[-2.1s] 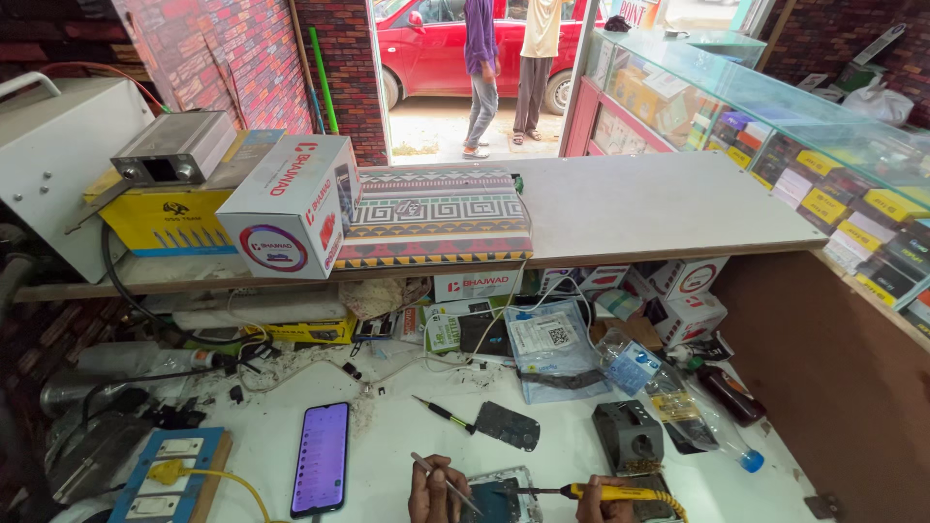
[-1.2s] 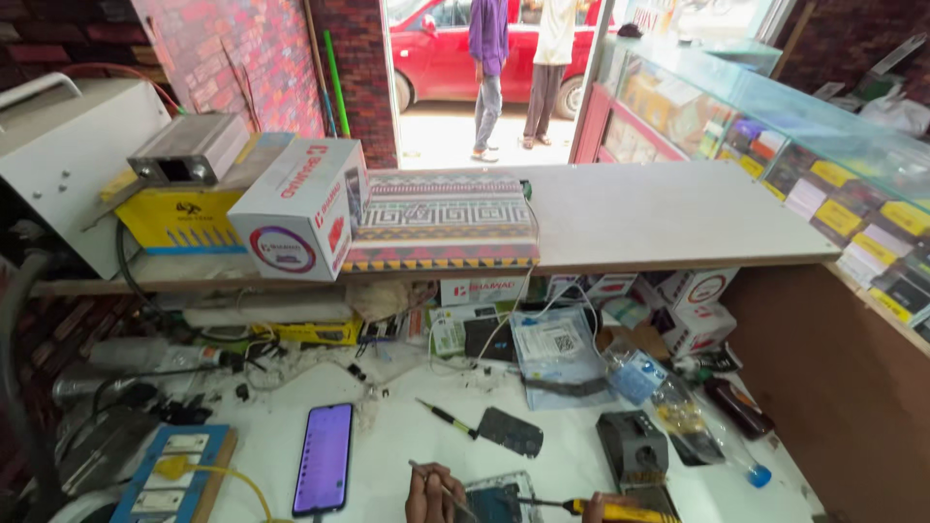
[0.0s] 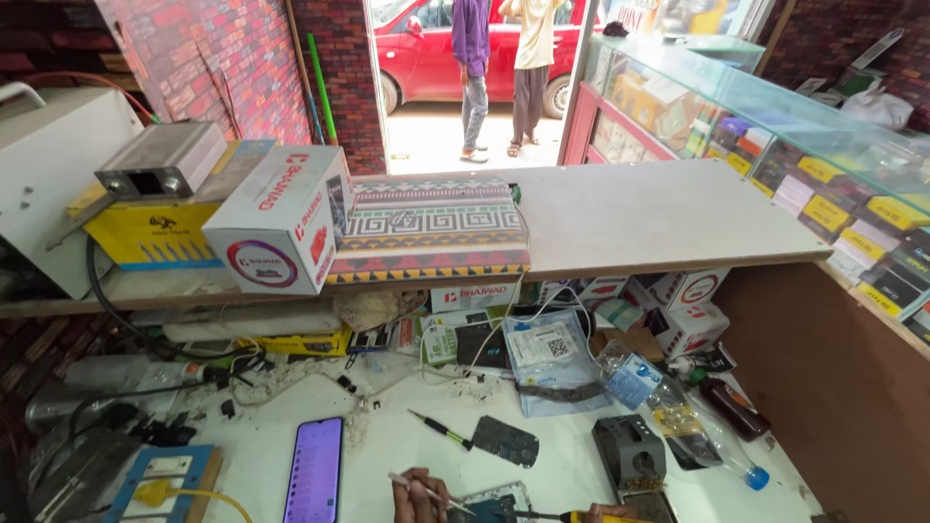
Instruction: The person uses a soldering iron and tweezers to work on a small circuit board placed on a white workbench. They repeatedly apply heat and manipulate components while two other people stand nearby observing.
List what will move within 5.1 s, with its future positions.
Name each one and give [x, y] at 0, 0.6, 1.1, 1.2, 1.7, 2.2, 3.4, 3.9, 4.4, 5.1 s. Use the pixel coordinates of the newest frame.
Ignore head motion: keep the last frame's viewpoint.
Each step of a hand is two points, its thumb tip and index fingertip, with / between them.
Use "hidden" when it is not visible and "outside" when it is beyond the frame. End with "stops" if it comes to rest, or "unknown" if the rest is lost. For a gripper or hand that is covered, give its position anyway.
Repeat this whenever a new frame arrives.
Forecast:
yellow soldering iron: [593, 519] outside [594, 516] outside [592, 519] [594, 518] [596, 514] [594, 518] [597, 518] [610, 511]
left hand: [413, 473]/[424, 470] [422, 470]/[439, 469] [418, 469]/[436, 470] [420, 468]/[437, 469] [426, 476]/[437, 476] [420, 473]/[438, 479] [404, 479]/[424, 489] [413, 484]/[429, 501] stops
right hand: [590, 493]/[599, 500] [587, 505]/[595, 512] [591, 499]/[601, 506] [593, 498]/[603, 504] [591, 502]/[599, 509] [593, 508]/[597, 516] [598, 506]/[599, 514] [593, 502]/[593, 508] [597, 506]/[600, 516] [619, 498]/[618, 508]

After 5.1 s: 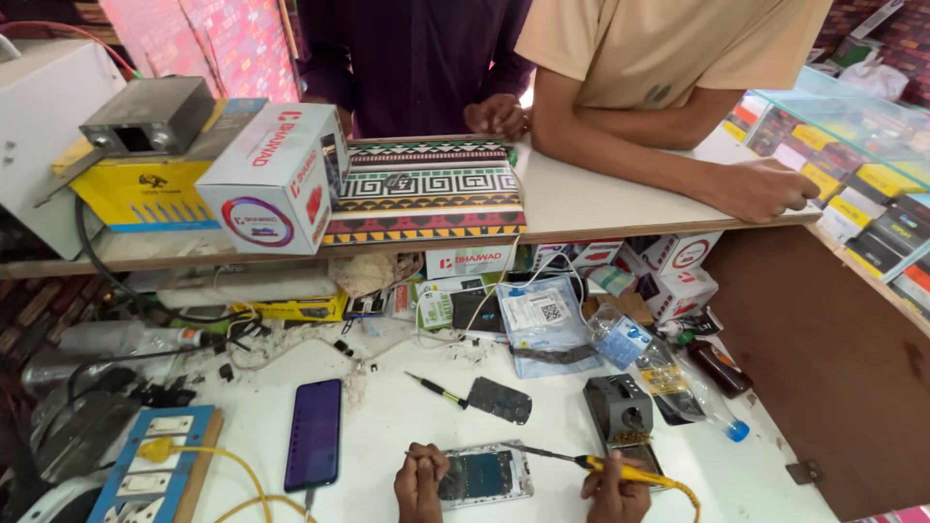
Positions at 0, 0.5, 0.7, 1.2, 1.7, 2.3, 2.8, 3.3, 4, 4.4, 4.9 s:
yellow soldering iron: [604, 466] [601, 462] [604, 457] [599, 453] [593, 453] [595, 454] [588, 453] [591, 454] [591, 459] [592, 461] [604, 474]
right hand: [613, 454]/[612, 464] [607, 446]/[601, 458] [611, 446]/[601, 464] [610, 442]/[604, 457] [603, 439]/[597, 452] [606, 438]/[596, 450] [596, 437]/[587, 452] [600, 440]/[592, 452] [601, 444]/[587, 462] [600, 444]/[588, 463] [612, 456]/[604, 463]

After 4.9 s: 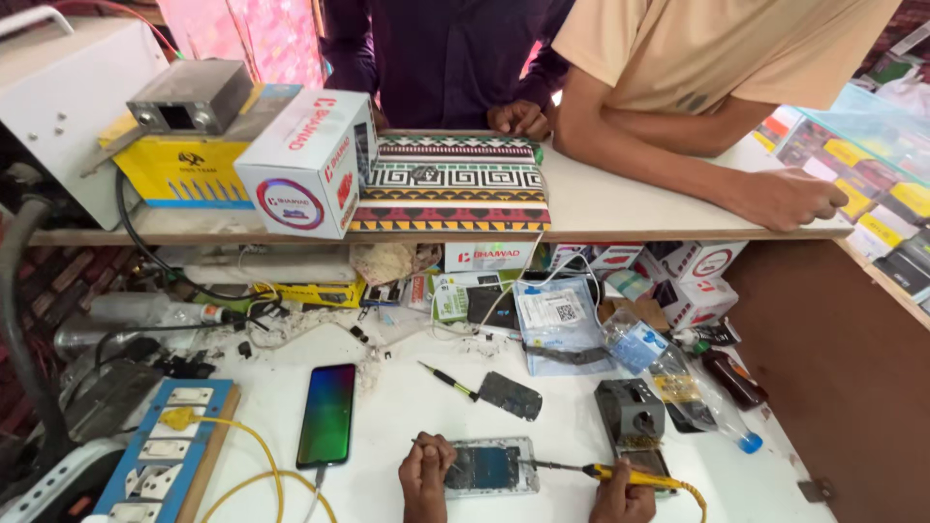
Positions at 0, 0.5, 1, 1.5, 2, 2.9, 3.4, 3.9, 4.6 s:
yellow soldering iron: [613, 474] [609, 468] [607, 464] [604, 464] [617, 473] [606, 459] [605, 446] [607, 459] [612, 461]
metal tweezers: [436, 452] [434, 451] [435, 449] [431, 441] [439, 446] [422, 440] [423, 434] stops
opened white phone with circuit board: [488, 468] [488, 468] [488, 468] [486, 454] [486, 452] [478, 443] [478, 443] [483, 450] [488, 446]
left hand: [426, 433]/[437, 454] [426, 435]/[439, 446] [429, 439]/[446, 449] [427, 429]/[443, 439] [441, 436]/[449, 447] [424, 432]/[433, 451] [424, 430]/[439, 443] [418, 414]/[438, 426] [424, 418]/[441, 433]
right hand: [623, 456]/[614, 462] [618, 447]/[611, 454] [616, 451]/[610, 462] [613, 450]/[606, 462] [631, 459]/[621, 469] [619, 448]/[607, 459] [615, 433]/[603, 450] [617, 442]/[609, 457] [623, 443]/[609, 458]

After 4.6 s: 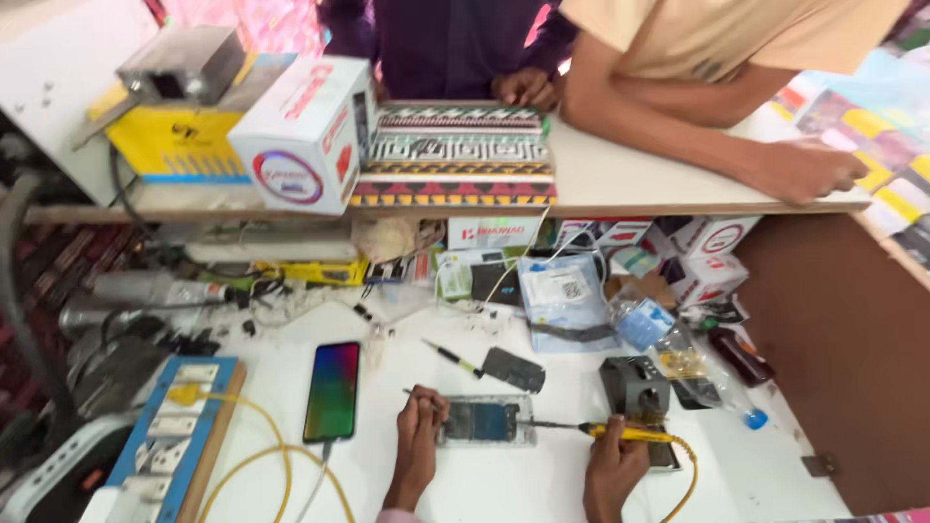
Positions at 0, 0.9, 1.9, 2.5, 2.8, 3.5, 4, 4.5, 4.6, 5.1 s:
yellow soldering iron: [607, 431] [603, 431] [599, 414] stops
right hand: [619, 414]/[605, 429] [612, 414]/[603, 422] [607, 401]/[598, 415] [610, 408]/[603, 419] [611, 406]/[598, 424] [608, 402]/[595, 423] [602, 397]/[588, 415] [605, 398]/[592, 415] [606, 400]/[592, 420] [609, 404]/[599, 414]

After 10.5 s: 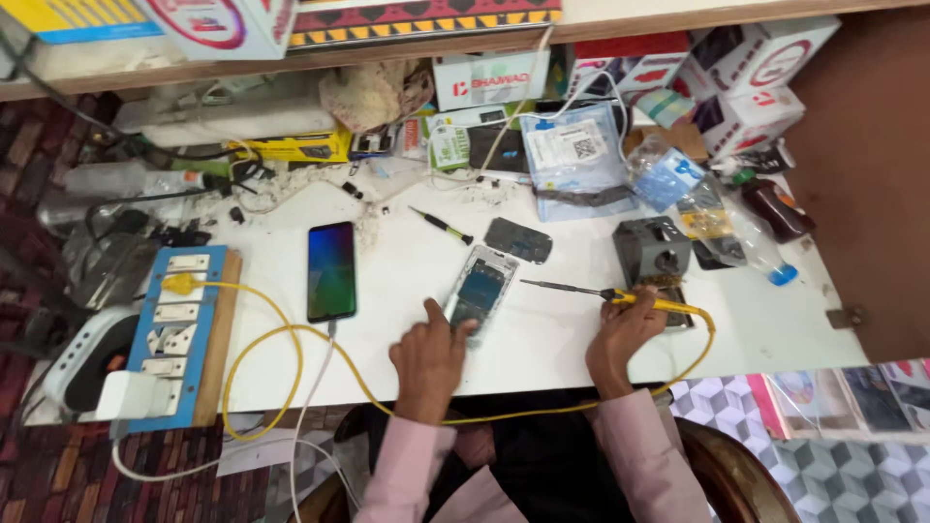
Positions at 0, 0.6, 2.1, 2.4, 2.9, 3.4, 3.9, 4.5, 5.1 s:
yellow soldering iron: [631, 299] [631, 301] [608, 301] [604, 310] stops
metal tweezers: hidden [443, 313] [419, 290] [442, 281] [429, 291] [442, 288] [447, 301] [444, 298] [442, 293]
opened white phone with circuit board: [480, 293] [477, 317] stops
black and green screwdriver: [442, 225] [419, 219] stops
left hand: [469, 322]/[427, 305] [460, 307]/[460, 297] [409, 274]/[424, 273] [446, 276]/[460, 278] [422, 277]/[438, 280] [433, 276]/[450, 280] [434, 283]/[456, 296] [432, 280]/[454, 299] [436, 286]/[456, 298]
right hand: [650, 288]/[633, 294] [653, 290]/[637, 297] [626, 286]/[610, 294] [612, 299]/[598, 318] [617, 294]/[607, 299] [614, 295]/[605, 299] [611, 291]/[603, 300] [611, 292]/[603, 299] [612, 298]/[600, 309]

